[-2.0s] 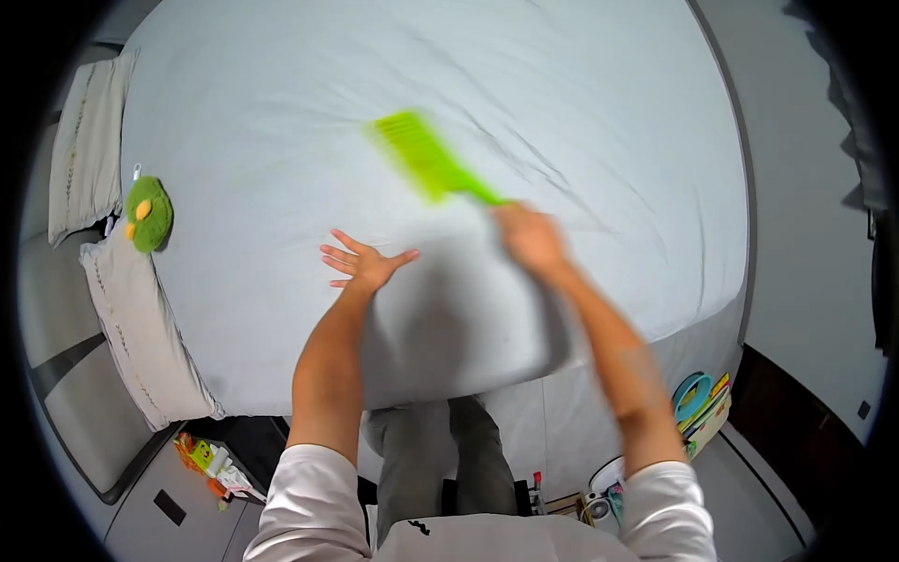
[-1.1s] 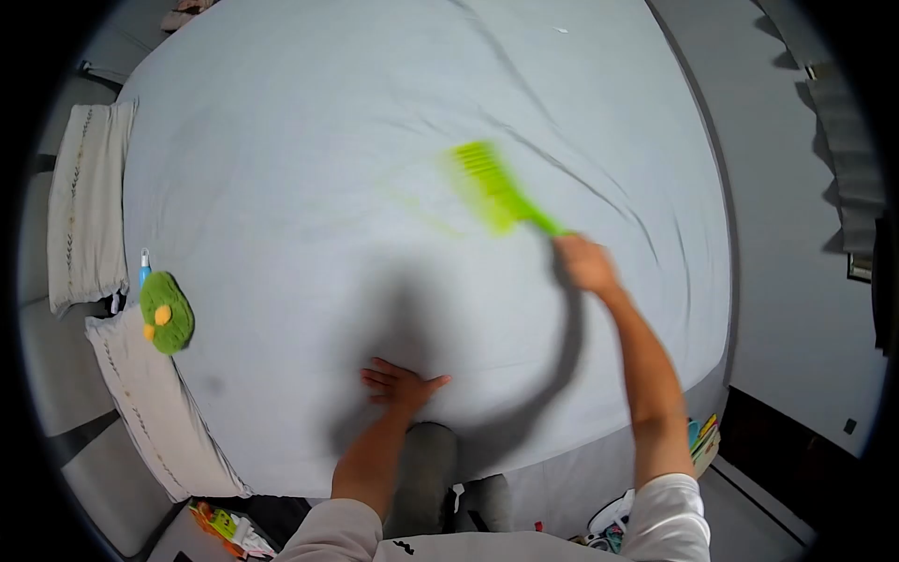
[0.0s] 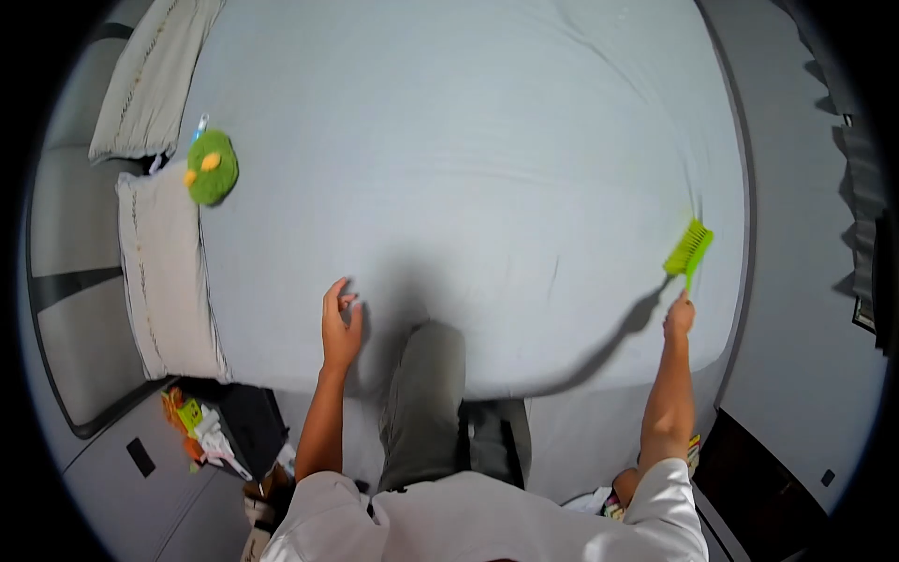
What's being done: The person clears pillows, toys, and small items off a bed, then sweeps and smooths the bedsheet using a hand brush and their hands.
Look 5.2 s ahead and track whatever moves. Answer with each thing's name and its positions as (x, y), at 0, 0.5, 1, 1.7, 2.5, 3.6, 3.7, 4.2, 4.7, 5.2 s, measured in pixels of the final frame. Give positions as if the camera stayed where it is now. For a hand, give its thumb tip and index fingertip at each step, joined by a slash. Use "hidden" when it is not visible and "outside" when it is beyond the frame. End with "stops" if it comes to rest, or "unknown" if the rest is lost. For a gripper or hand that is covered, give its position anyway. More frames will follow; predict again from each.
green hand brush: (691, 253) (414, 58) (626, 31) (716, 81) outside (683, 10) outside outside outside outside
left hand: (356, 304)/(346, 280) (381, 44)/(364, 38) (453, 39)/(390, 36) (453, 40)/(390, 36) (455, 37)/(389, 33) (455, 32)/(389, 32) (455, 31)/(389, 32) (456, 31)/(389, 33) outside outside
right hand: (679, 285)/(671, 296) (470, 85)/(481, 94) (632, 78)/(635, 87) (701, 80)/(697, 88) outside/(586, 8) (673, 26)/(678, 35) (628, 1)/(636, 6) outside outside outside

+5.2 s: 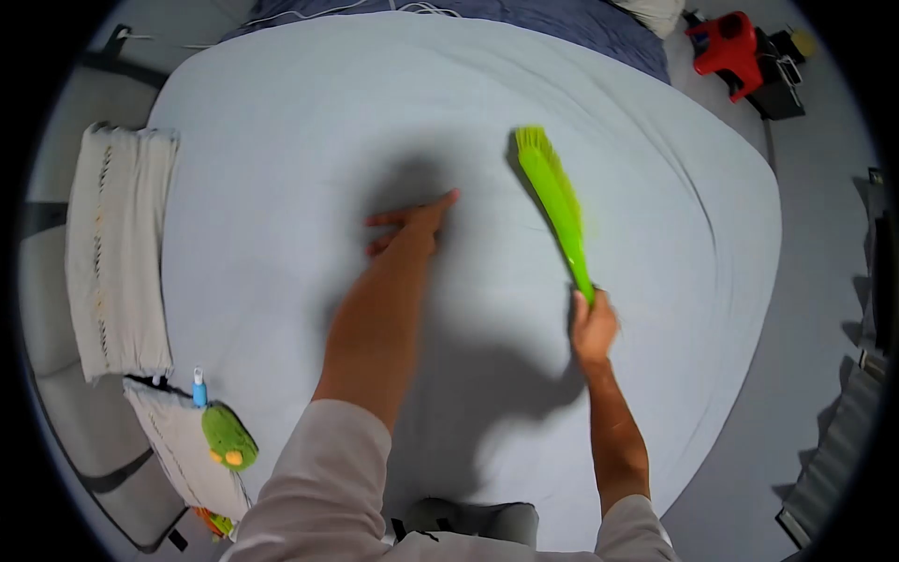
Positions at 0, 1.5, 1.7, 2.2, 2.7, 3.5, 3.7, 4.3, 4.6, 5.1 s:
green hand brush: (558, 205) (702, 126) (774, 209) (629, 334) (626, 335) (586, 495) (660, 490) (558, 561) (654, 555) outside
left hand: (453, 197)/(383, 224) (464, 182)/(390, 214) (454, 186)/(372, 220) (448, 181)/(426, 204) (463, 198)/(448, 202) (534, 543)/(535, 510) (536, 541)/(539, 511) (532, 536)/(545, 524) (525, 561)/(532, 558) outside
right hand: (575, 290)/(584, 291) (726, 172)/(724, 187) (757, 238)/(758, 253) (600, 405)/(614, 400) (599, 408)/(613, 401) (584, 527)/(580, 523) (646, 517)/(638, 517) outside (643, 557)/(636, 558) outside

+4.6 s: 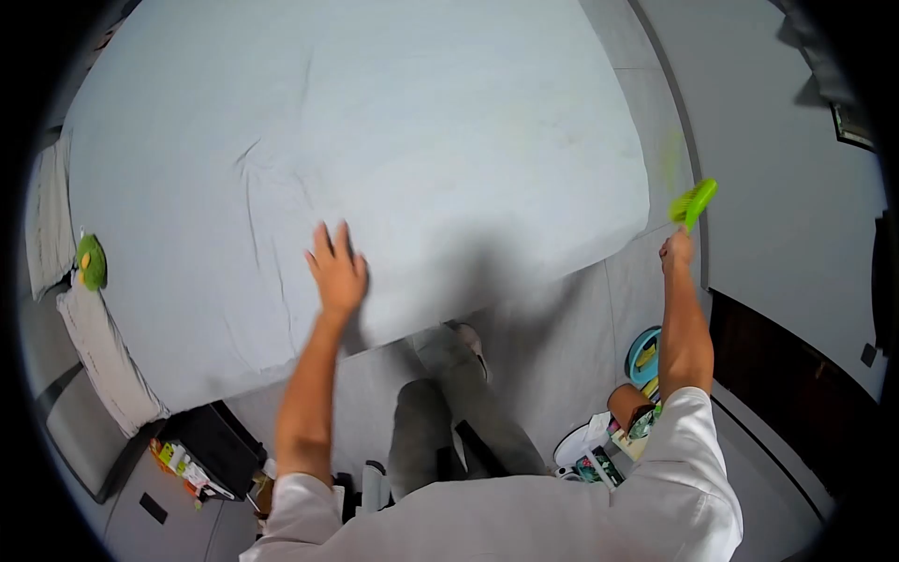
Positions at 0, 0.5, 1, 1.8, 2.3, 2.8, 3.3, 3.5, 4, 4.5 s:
green hand brush: (694, 204) (492, 269) (679, 270) (631, 263) (537, 97) (721, 49) outside outside outside outside
light blue bedsheet: (351, 148) (351, 148) (351, 148) (351, 148) (351, 148) (351, 148) (351, 148) (351, 148) (351, 148) outside
left hand: (357, 256)/(339, 223) (465, 423)/(455, 409) (556, 422)/(542, 402) (658, 276)/(657, 287) (585, 120)/(589, 142) (738, 81)/(733, 100) outside/(708, 5) outside outside outside
right hand: (676, 220)/(667, 233) (563, 318)/(562, 321) (674, 339)/(668, 341) (760, 302)/(755, 291) (772, 206)/(765, 199) (760, 95)/(752, 100) outside/(735, 6) outside outside outside

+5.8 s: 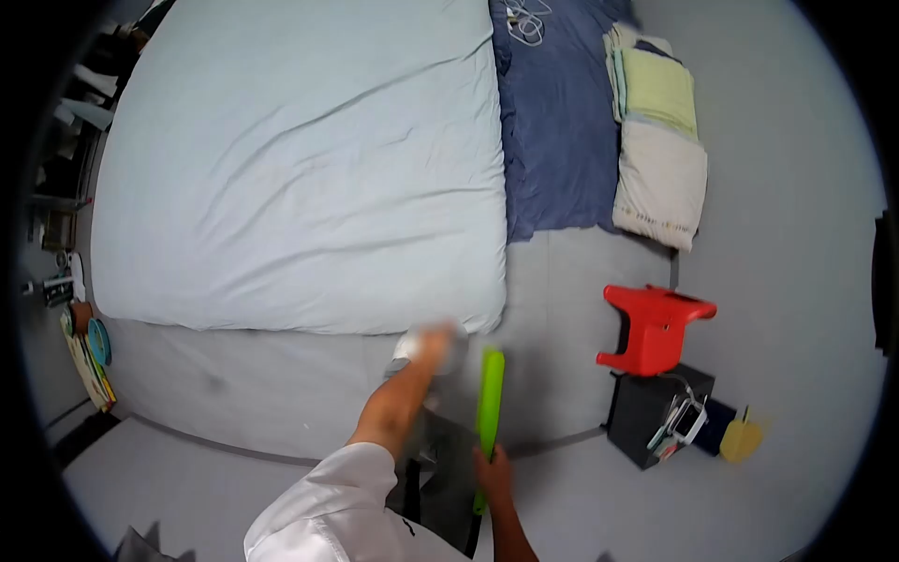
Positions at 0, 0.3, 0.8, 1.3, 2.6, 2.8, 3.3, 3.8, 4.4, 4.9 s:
green hand brush: (489, 410) (540, 402) (629, 358) (575, 337) (607, 188) (551, 80) (436, 290) (432, 169) (340, 206) (344, 89)
light blue bedsheet: (316, 140) (319, 139) (331, 137) (337, 156) (337, 156) (379, 169) (353, 170) stops
left hand: (450, 326)/(441, 325) (445, 326)/(442, 333) (471, 360)/(466, 366) (499, 353)/(500, 359) (513, 311)/(500, 334) (499, 314)/(485, 324) (502, 400)/(502, 394) (450, 332)/(422, 331) (447, 214)/(383, 248) (419, 222)/(360, 248)
right hand: (477, 449)/(482, 454) (535, 438)/(537, 440) (626, 385)/(627, 386) (589, 375)/(592, 374) (633, 219)/(634, 219) (593, 113)/(591, 120) (480, 307)/(489, 306) (484, 218)/(486, 219) (387, 206)/(393, 209) (407, 75)/(409, 84)

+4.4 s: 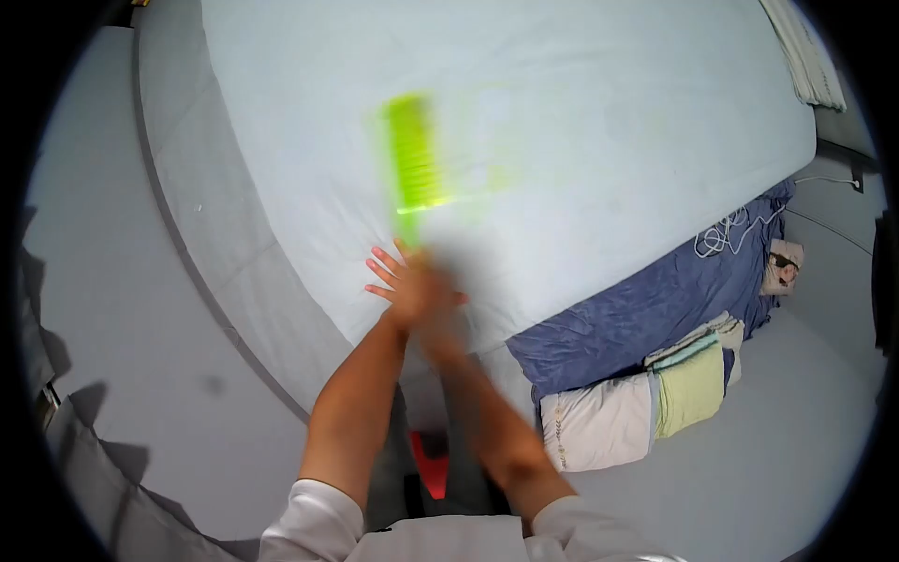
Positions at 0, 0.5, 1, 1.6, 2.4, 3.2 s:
green hand brush: (413, 169) (589, 109) (487, 28) (664, 4) outside hidden
left hand: (466, 300)/(391, 242) (440, 280)/(370, 231) (430, 164)/(337, 150) (421, 163)/(333, 151) (391, 183)/(342, 163) outside
right hand: (440, 239)/(441, 241) (637, 209)/(623, 210) (490, 90)/(487, 109) (667, 43)/(653, 49) outside/(265, 9) outside

